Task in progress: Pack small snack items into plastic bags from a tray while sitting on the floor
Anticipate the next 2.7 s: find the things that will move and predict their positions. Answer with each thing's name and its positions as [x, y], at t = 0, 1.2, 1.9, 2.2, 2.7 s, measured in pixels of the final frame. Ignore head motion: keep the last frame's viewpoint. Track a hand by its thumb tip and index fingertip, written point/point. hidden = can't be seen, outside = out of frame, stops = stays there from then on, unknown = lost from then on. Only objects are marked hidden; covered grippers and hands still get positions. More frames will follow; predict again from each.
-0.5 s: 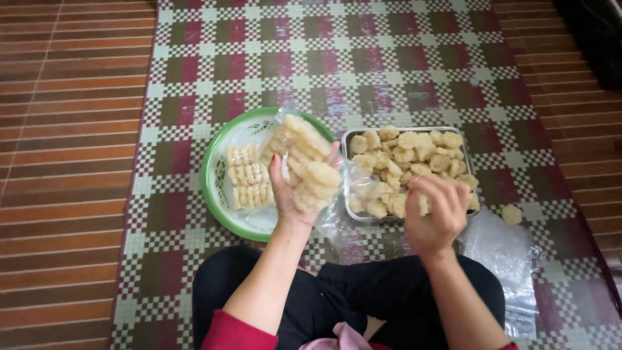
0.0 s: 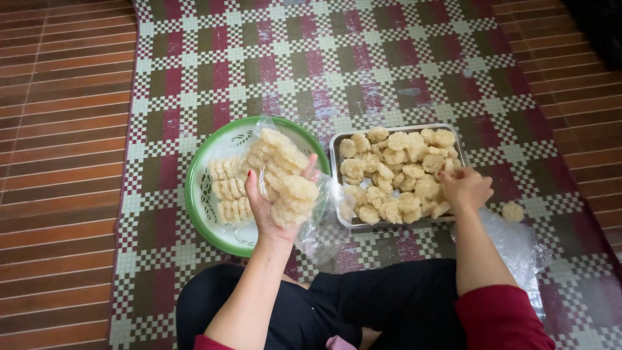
clear plastic bag of rice crackers: [284, 178] [280, 171] [300, 178] [305, 179] [303, 203]
round pale rice cracker: [451, 167] [305, 209] [311, 188] hidden hidden
left hand: [245, 168]/[278, 149] [245, 163]/[277, 139] [272, 168]/[308, 151] [271, 168]/[302, 155] [272, 192]/[322, 181]
right hand: [442, 175]/[456, 176] [335, 210]/[334, 213] [335, 194]/[339, 193] [344, 189]/[351, 198] [312, 184]/[293, 178]

